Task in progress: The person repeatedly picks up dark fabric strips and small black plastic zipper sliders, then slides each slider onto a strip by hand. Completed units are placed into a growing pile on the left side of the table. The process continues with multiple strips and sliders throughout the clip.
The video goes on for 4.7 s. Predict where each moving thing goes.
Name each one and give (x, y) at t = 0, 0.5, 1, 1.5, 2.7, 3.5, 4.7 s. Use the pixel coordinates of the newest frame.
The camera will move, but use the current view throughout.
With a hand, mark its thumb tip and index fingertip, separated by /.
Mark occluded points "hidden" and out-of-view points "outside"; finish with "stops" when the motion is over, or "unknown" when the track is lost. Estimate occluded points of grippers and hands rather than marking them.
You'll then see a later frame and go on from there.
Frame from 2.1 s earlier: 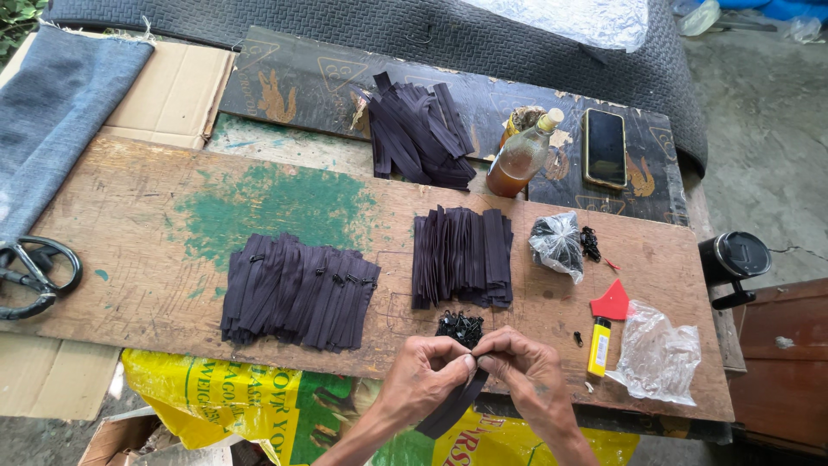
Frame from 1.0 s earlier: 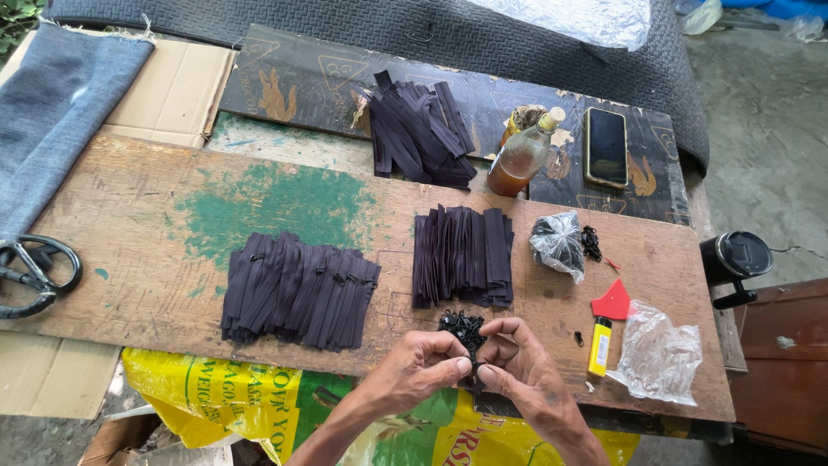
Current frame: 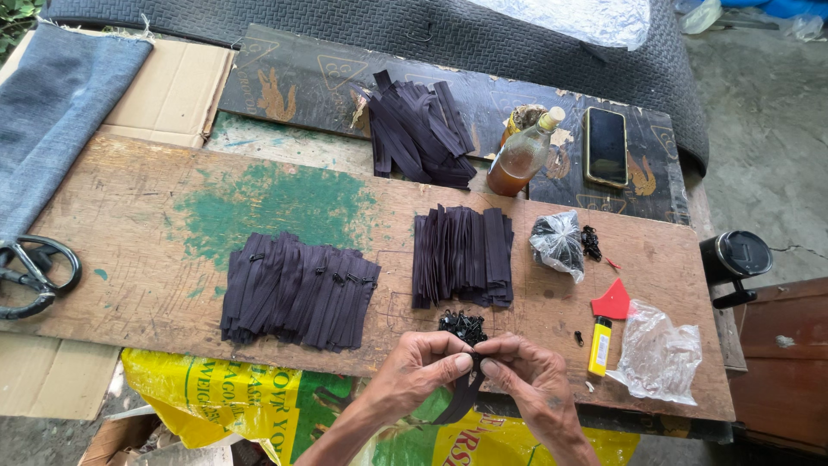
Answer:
dark fabric zipper strip: (463, 395) (463, 395) (467, 395) (466, 395) (475, 398) (463, 389) (464, 372)
left hand: (467, 359)/(473, 361) (468, 358)/(475, 359) (471, 362)/(472, 366) (467, 361)/(471, 363) (469, 366)/(470, 369) (465, 346)/(469, 356) (474, 368)/(474, 312)
right hand: (487, 368)/(481, 351) (488, 366)/(481, 349) (488, 370)/(482, 354) (481, 366)/(478, 360) (482, 366)/(486, 366) (472, 369)/(476, 354) (482, 354)/(482, 351)

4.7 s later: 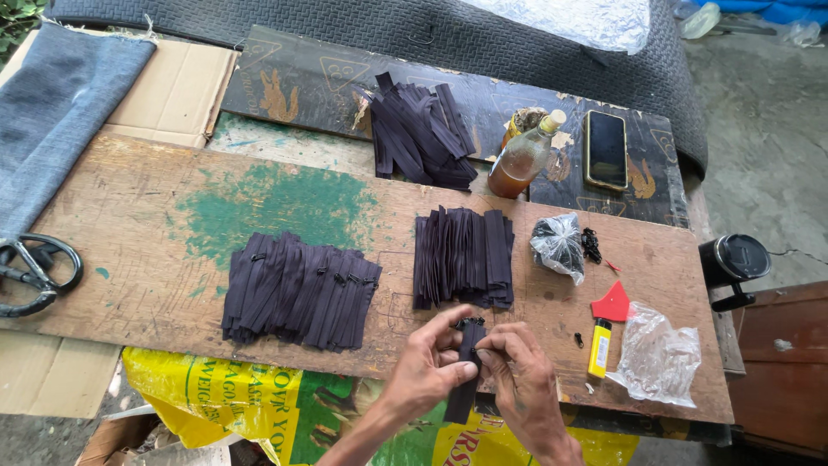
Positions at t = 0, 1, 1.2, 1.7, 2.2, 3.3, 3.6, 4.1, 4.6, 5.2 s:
dark fabric zipper strip: (466, 371) (467, 367) (458, 376) (453, 378) (342, 308) hidden hidden hidden hidden hidden
stack of dark fabric zipper strips: (463, 259) (463, 259) (463, 259) (463, 259) (463, 259) (465, 250) (471, 234) (473, 232) (460, 228) (459, 238)
left hand: (475, 367)/(475, 312) (477, 348)/(481, 323) (471, 328)/(476, 339) (458, 326)/(464, 338) (358, 260)/(352, 254) (439, 266)/(407, 233) (462, 263)/(442, 226) (455, 244)/(438, 219) (476, 266)/(458, 225) (463, 275)/(463, 243)
right hand: (483, 354)/(483, 351) (486, 341)/(491, 333) (485, 344)/(487, 336) (474, 353)/(471, 347) (501, 347)/(508, 321) (501, 269)/(505, 248) (488, 273)/(489, 253) (507, 223)/(511, 196) (475, 251)/(470, 241) (491, 263)/(512, 243)

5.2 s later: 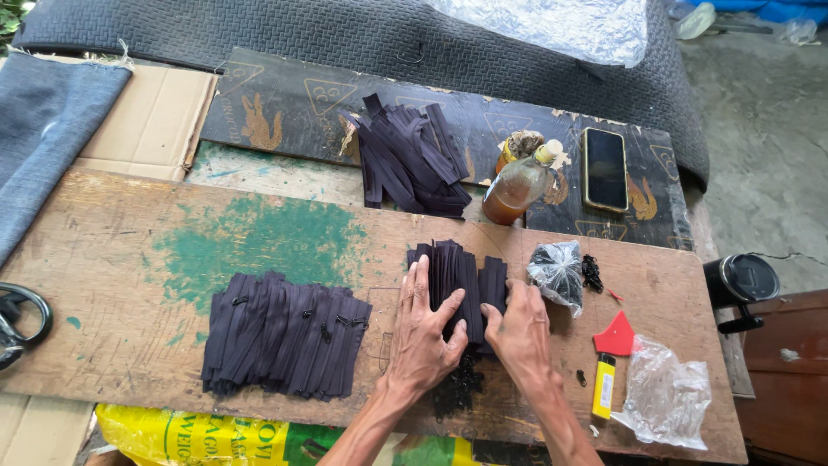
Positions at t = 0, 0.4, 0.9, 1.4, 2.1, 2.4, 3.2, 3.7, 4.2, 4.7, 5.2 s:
stack of dark fabric zipper strips: (455, 290) (448, 292) (455, 301) (459, 299) (451, 307) stops
dark fabric zipper strip: hidden (505, 331) (506, 337) (506, 341) (499, 419) (482, 435) (469, 446) (474, 444) (410, 421) (435, 464) (429, 441)
left hand: (461, 327)/(460, 290) (460, 327)/(458, 292) (461, 327)/(456, 281) (462, 325)/(454, 284) (506, 444)/(501, 404) (494, 451)/(494, 422) (470, 414)/(469, 411) (481, 429)/(478, 413) (420, 386)/(423, 386) (452, 452)/(448, 455) (443, 420)/(435, 421)
right hand: (490, 307)/(513, 285) (506, 317)/(519, 302) (486, 313)/(508, 286) (512, 325)/(514, 297) (499, 408)/(516, 353) (492, 403)/(491, 381) (484, 412)/(479, 409) (492, 391)/(486, 385) (479, 417)/(472, 411) (476, 411)/(471, 400) (482, 410)/(478, 400)

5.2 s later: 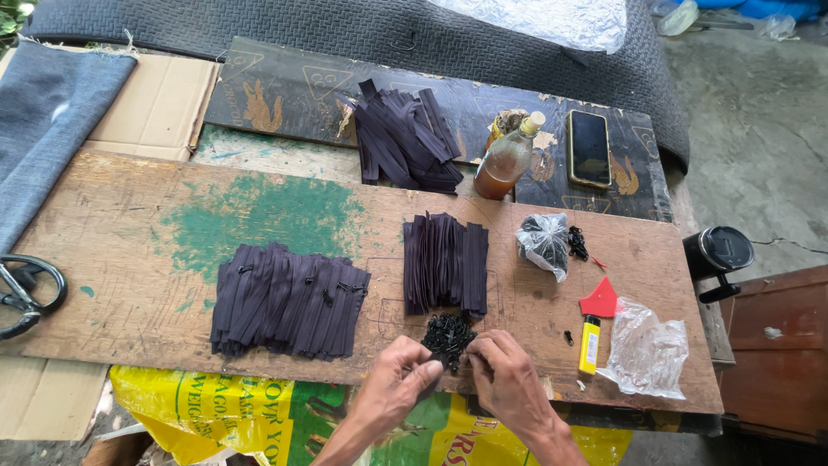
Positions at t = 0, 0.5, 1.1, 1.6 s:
dark fabric zipper strip: (427, 386) (434, 397) (448, 405) (442, 410)
small black zipper slider: hidden (477, 345) (474, 358) (470, 362)
left hand: (440, 367)/(433, 369) (447, 359)/(451, 357) (463, 367)/(467, 374) (461, 367)/(463, 376)

